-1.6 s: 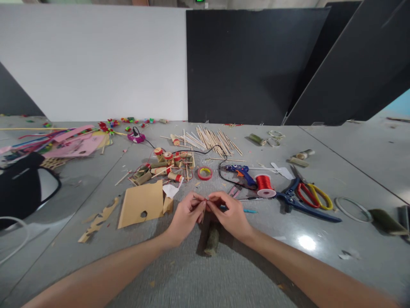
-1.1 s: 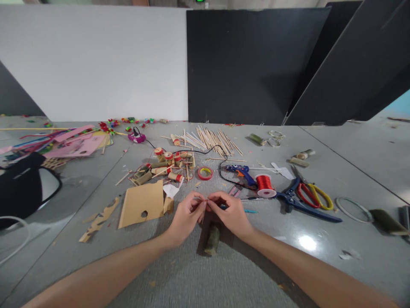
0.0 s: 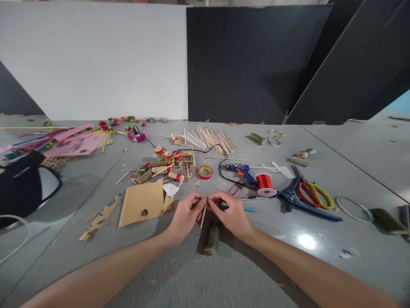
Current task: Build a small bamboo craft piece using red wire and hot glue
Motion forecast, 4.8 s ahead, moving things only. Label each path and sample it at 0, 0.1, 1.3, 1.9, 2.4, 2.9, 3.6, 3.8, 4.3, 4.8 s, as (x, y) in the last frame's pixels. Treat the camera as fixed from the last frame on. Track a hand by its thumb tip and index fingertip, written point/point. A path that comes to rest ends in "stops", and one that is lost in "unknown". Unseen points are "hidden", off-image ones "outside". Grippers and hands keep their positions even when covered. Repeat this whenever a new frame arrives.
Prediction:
thin wooden stick: (204, 213) (206, 213) (212, 215) (211, 215) (209, 215) (207, 212) (208, 207) stops
left hand: (206, 199)/(206, 204) (207, 199)/(205, 203) (207, 199)/(205, 203) (207, 200)/(205, 205) (206, 198)/(204, 204) (205, 198)/(203, 204) (203, 195)/(201, 202) (202, 193)/(200, 200) (199, 191)/(197, 198) (204, 196)/(198, 206)
right hand: (210, 201)/(209, 204) (210, 201)/(208, 204) (210, 201)/(208, 204) (211, 202)/(208, 204) (211, 201)/(208, 202) (206, 212)/(209, 208) (208, 208)/(211, 208) stops

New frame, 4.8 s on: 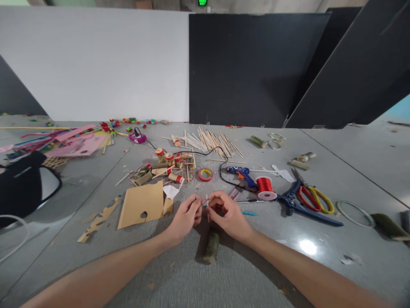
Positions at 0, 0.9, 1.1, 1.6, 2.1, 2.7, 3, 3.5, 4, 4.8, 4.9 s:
left hand: (204, 199)/(198, 209) (204, 196)/(199, 206) (204, 198)/(200, 207) (205, 200)/(200, 209) (206, 203)/(205, 211) (210, 209)/(211, 213) (209, 206)/(209, 213) (208, 207)/(207, 211) (209, 208)/(210, 211) stops
right hand: (208, 209)/(209, 201) (207, 218)/(202, 208) (206, 219)/(202, 211) (205, 215)/(204, 211) (207, 208)/(210, 210) (208, 203)/(212, 209) (212, 201)/(212, 209) (211, 200)/(214, 209) stops

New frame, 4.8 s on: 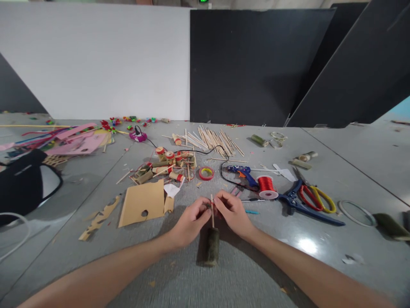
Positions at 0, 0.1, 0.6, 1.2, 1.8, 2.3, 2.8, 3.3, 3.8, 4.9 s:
thin wooden stick: (213, 210) (213, 208) (214, 207) (211, 205) (208, 201) stops
piece of red wire: (212, 203) (212, 204) (212, 203) (211, 204) (209, 205) (207, 212) (210, 210) (209, 214) (211, 212) (213, 204)
left hand: (212, 210)/(214, 211) (211, 208)/(212, 210) (208, 209)/(208, 202) (213, 209)/(211, 214) (208, 205)/(204, 215) (206, 202)/(206, 214) (208, 203)/(211, 211) (208, 203)/(208, 214) stops
right hand: (214, 198)/(216, 209) (215, 198)/(217, 209) (217, 199)/(217, 209) (216, 199)/(218, 209) (214, 200)/(215, 208) (214, 198)/(213, 201) (212, 203)/(208, 200) (211, 201)/(209, 206) (213, 198)/(211, 202) (219, 195)/(218, 195)

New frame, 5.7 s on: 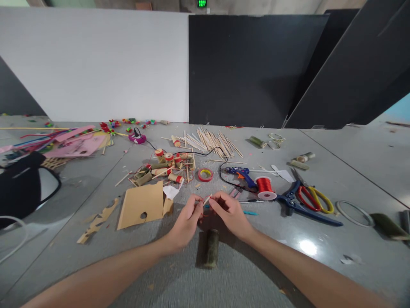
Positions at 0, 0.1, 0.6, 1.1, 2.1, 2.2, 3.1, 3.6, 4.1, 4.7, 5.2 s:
piece of red wire: (207, 210) (207, 211) (206, 206) (206, 212) (205, 216) (205, 217) (204, 220) (201, 220) (201, 220) (206, 215) (208, 218)
left hand: (203, 203)/(203, 209) (202, 202)/(203, 210) (200, 199)/(198, 207) (203, 201)/(199, 212) (206, 204)/(197, 215) stops
right hand: (210, 201)/(210, 205) (210, 201)/(210, 206) (209, 205)/(210, 214) (209, 206)/(210, 215) (209, 208)/(210, 216) (208, 208)/(211, 217) (210, 204)/(215, 217) (210, 205)/(211, 219) (210, 206)/(213, 221) (209, 209)/(213, 223) (209, 210)/(212, 226)

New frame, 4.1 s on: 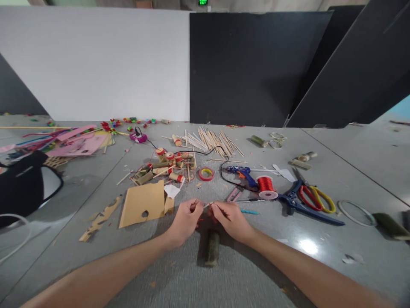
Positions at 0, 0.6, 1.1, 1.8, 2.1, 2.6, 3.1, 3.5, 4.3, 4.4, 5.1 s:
left hand: (205, 202)/(197, 212) (206, 203)/(197, 214) (206, 204)/(196, 214) (206, 203)/(197, 214) (207, 205)/(198, 216) (207, 205)/(197, 216) (206, 204)/(197, 215) (208, 203)/(198, 216) (206, 201)/(196, 215) (205, 200)/(195, 215) (205, 201)/(200, 221)
right hand: (211, 205)/(215, 220) (210, 208)/(214, 222) (210, 209)/(213, 225) (209, 210)/(213, 225) (210, 212)/(215, 227) (212, 211)/(218, 228) (210, 208)/(214, 220) (210, 209)/(217, 221) (209, 210)/(217, 222) (209, 209)/(217, 222) (212, 202)/(213, 219)

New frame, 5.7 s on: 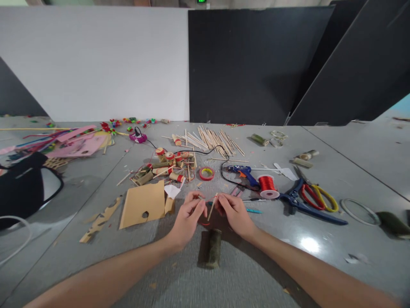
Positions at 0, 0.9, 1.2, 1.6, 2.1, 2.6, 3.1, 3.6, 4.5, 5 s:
thin wooden stick: (212, 208) (211, 213) (211, 216) (210, 216) (212, 215) (211, 208) (213, 203) (211, 202) (213, 204) (214, 205)
piece of red wire: (206, 223) (207, 224) (204, 225) (206, 222) (208, 205) (208, 201) (209, 197) (206, 198) (203, 199) (202, 201)
left hand: (205, 200)/(205, 218) (204, 199)/(203, 217) (205, 199)/(199, 218) (205, 200)/(200, 217) (204, 198)/(199, 216) (201, 196)/(204, 204) (214, 207)/(213, 201) (213, 207)/(213, 209) (215, 210)/(214, 211) (216, 210)/(215, 214)
right hand: (218, 195)/(219, 210) (215, 200)/(221, 214) (214, 203)/(222, 215) (215, 203)/(222, 215) (215, 201)/(221, 214) (218, 195)/(220, 212) (218, 198)/(215, 213) (218, 198)/(216, 212) (216, 200)/(215, 201) (218, 198)/(217, 200)

